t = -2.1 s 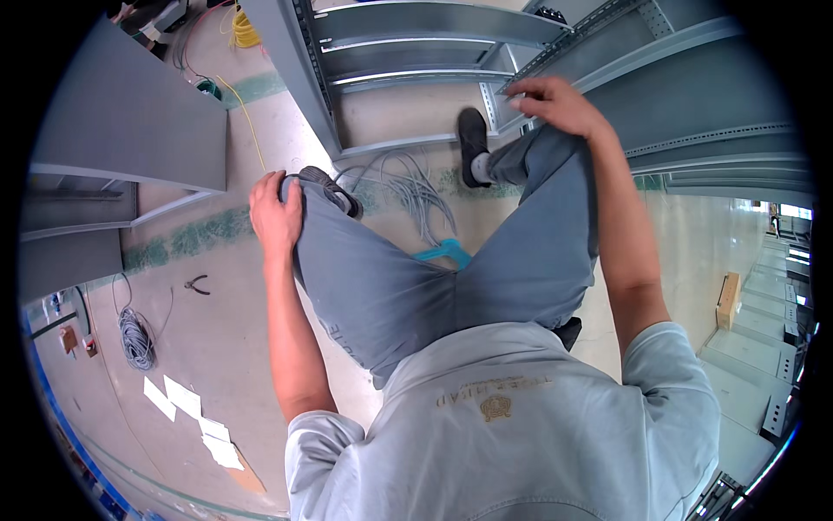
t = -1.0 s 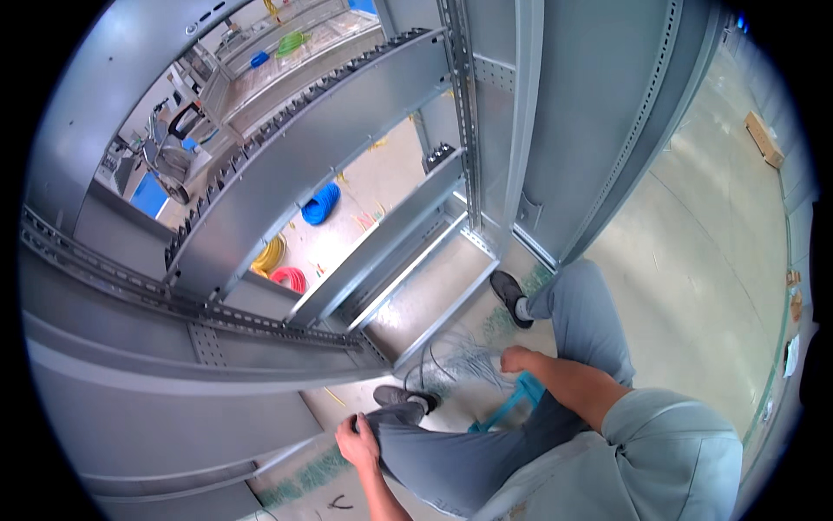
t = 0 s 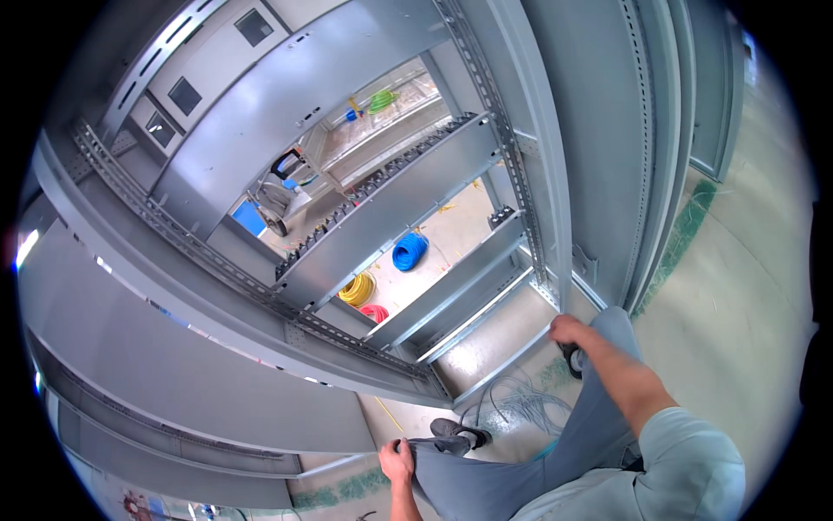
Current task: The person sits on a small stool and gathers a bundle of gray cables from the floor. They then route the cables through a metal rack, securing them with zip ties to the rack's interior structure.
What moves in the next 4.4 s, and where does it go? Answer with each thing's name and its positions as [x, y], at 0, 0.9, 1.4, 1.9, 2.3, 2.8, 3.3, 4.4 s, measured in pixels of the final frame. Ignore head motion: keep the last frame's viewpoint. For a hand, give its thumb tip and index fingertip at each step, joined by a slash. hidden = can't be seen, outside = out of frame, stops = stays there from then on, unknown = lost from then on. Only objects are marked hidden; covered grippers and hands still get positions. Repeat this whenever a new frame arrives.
right hand: [547, 335]/[553, 334] [571, 315]/[573, 310] stops

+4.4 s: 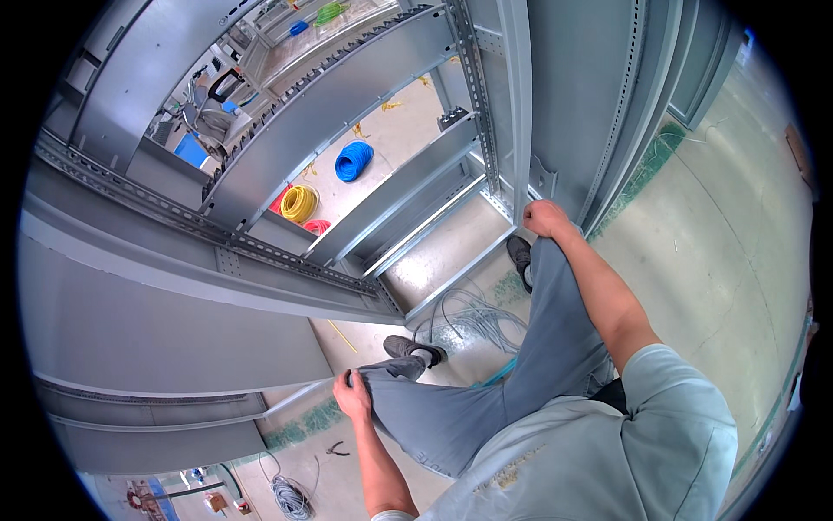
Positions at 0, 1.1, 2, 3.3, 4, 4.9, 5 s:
right hand: [527, 223]/[527, 218] [526, 223]/[526, 219] [525, 221]/[526, 218] [526, 219]/[530, 215] [526, 217]/[532, 213] [496, 238]/[505, 228] [482, 269]/[491, 249]

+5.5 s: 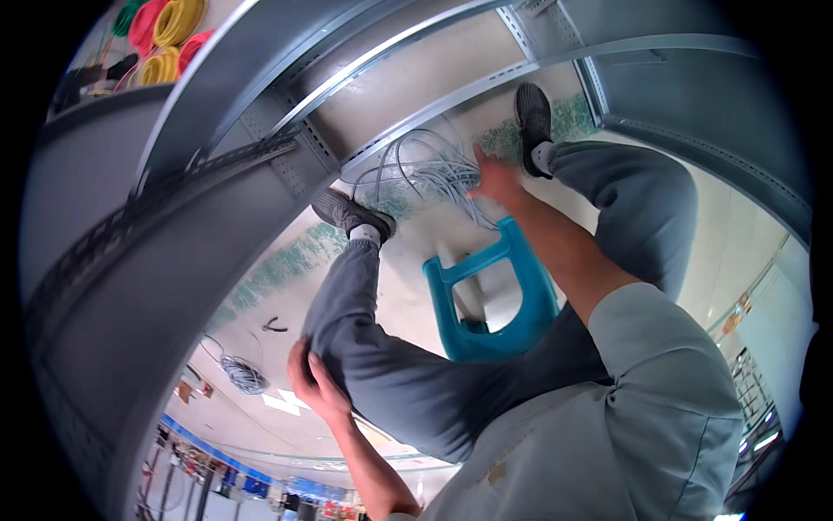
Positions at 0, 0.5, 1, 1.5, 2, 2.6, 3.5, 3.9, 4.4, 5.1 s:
bundle of gray cables: [452, 177] [452, 177] [440, 183] [446, 183] [460, 168] [457, 168] [593, 268] [599, 255] [604, 218] [610, 217]
short gray cable piece: hidden hidden hidden hidden hidden hidden [434, 259] [434, 259] [421, 200] [440, 182]
left hand: [310, 356]/[304, 343] [305, 372]/[303, 354] [308, 376]/[303, 357] [308, 374]/[302, 356] [307, 375]/[302, 356] [306, 372]/[301, 352] [321, 347]/[302, 340] [393, 298]/[374, 290] [431, 214]/[419, 215] [450, 183]/[448, 182]
right hand: [469, 197]/[477, 144] [442, 204]/[461, 158] [438, 206]/[457, 164] [446, 195]/[455, 177] [460, 177]/[463, 162] [459, 179]/[457, 171] [563, 225]/[552, 209] [567, 207]/[561, 193] [586, 229]/[585, 219] [569, 220]/[571, 218]

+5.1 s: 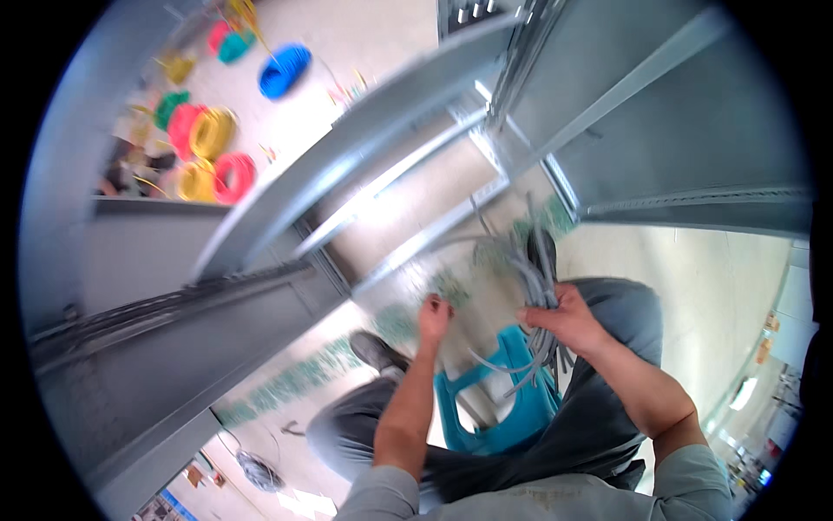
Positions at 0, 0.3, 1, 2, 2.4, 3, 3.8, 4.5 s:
bundle of gray cables: [541, 300] [520, 325] [515, 399] [546, 374] [555, 350] [561, 356] [634, 350] [729, 426]
teal plastic stool: [495, 401] [495, 401] [495, 401] [495, 401] [495, 401] [495, 401] [513, 390] [556, 417]
short gray cable piece: [435, 300] [480, 324] [482, 393] hidden hidden hidden hidden hidden
left hand: [444, 300]/[443, 300] [485, 318]/[488, 311] [480, 384]/[487, 384] [556, 413]/[552, 395] [554, 386]/[556, 359] [556, 396]/[557, 369] [518, 393]/[490, 380] [544, 399]/[521, 414]
right hand: [521, 312]/[527, 310] [499, 334]/[499, 327] [496, 408]/[492, 393] [524, 340]/[520, 335] [541, 321]/[542, 320] [545, 327]/[546, 332] [633, 332]/[631, 330] [729, 423]/[727, 420]

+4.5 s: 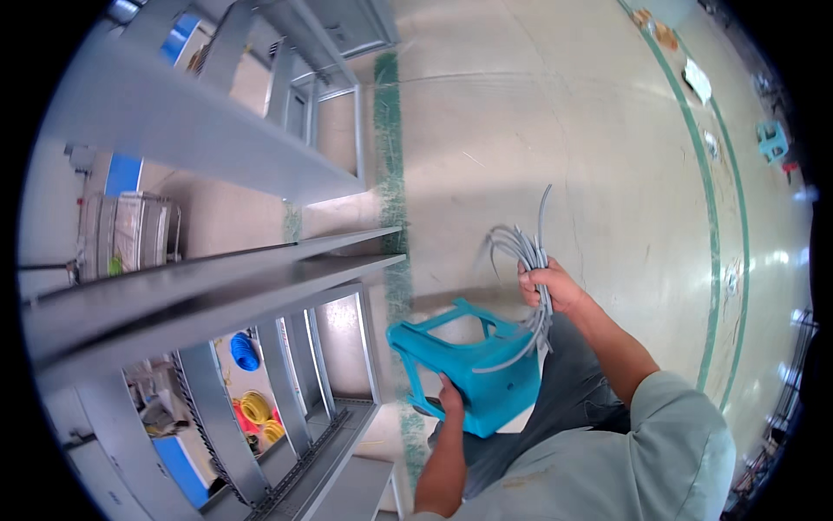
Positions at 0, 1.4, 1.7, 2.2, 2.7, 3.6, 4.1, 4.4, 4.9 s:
bundle of gray cables: [538, 276] outside [419, 4] [372, 34] [377, 58] [354, 66] [361, 75] [363, 81] [363, 84]
teal plastic stool: [471, 367] [458, 117] [458, 122] [445, 100] [429, 96] [395, 67] stops
left hand: [441, 372]/[458, 382] [444, 106]/[458, 127] [453, 104]/[465, 121] [452, 88]/[433, 100] [447, 85]/[436, 95] [364, 80]/[366, 86] [370, 77]/[361, 84] [362, 87]/[366, 91] [363, 87]/[366, 89]
right hand: [526, 280]/[527, 277] [449, 5]/[455, 7] [414, 11]/[420, 11] [368, 39]/[372, 40] [369, 63]/[372, 65] [338, 64]/[342, 65] [345, 70]/[350, 74] [351, 70]/[351, 80] [355, 74]/[353, 82]

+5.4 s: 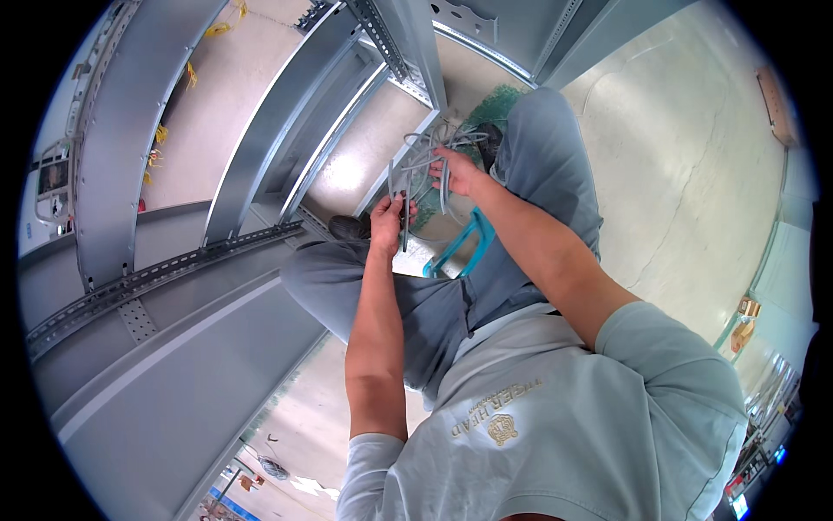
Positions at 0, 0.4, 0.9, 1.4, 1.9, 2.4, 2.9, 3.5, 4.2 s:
small bunch of short gray cables: [398, 202] [391, 205] [397, 218] [409, 209] [433, 209] [401, 213] [385, 207] [371, 201] [383, 204]
left hand: [398, 194]/[406, 196] [391, 196]/[401, 194] [384, 196]/[398, 191] [405, 195]/[413, 195] [425, 195]/[436, 201] [392, 198]/[404, 193] [366, 198]/[368, 188] [371, 196]/[373, 189] [384, 202]/[384, 191]
right hand: [436, 145]/[429, 153] [431, 153]/[423, 154] [434, 148]/[430, 155] [431, 152]/[421, 157] [413, 161]/[406, 166] [419, 149]/[409, 170] [405, 207]/[405, 202] [411, 218]/[413, 206] [416, 228]/[421, 217]

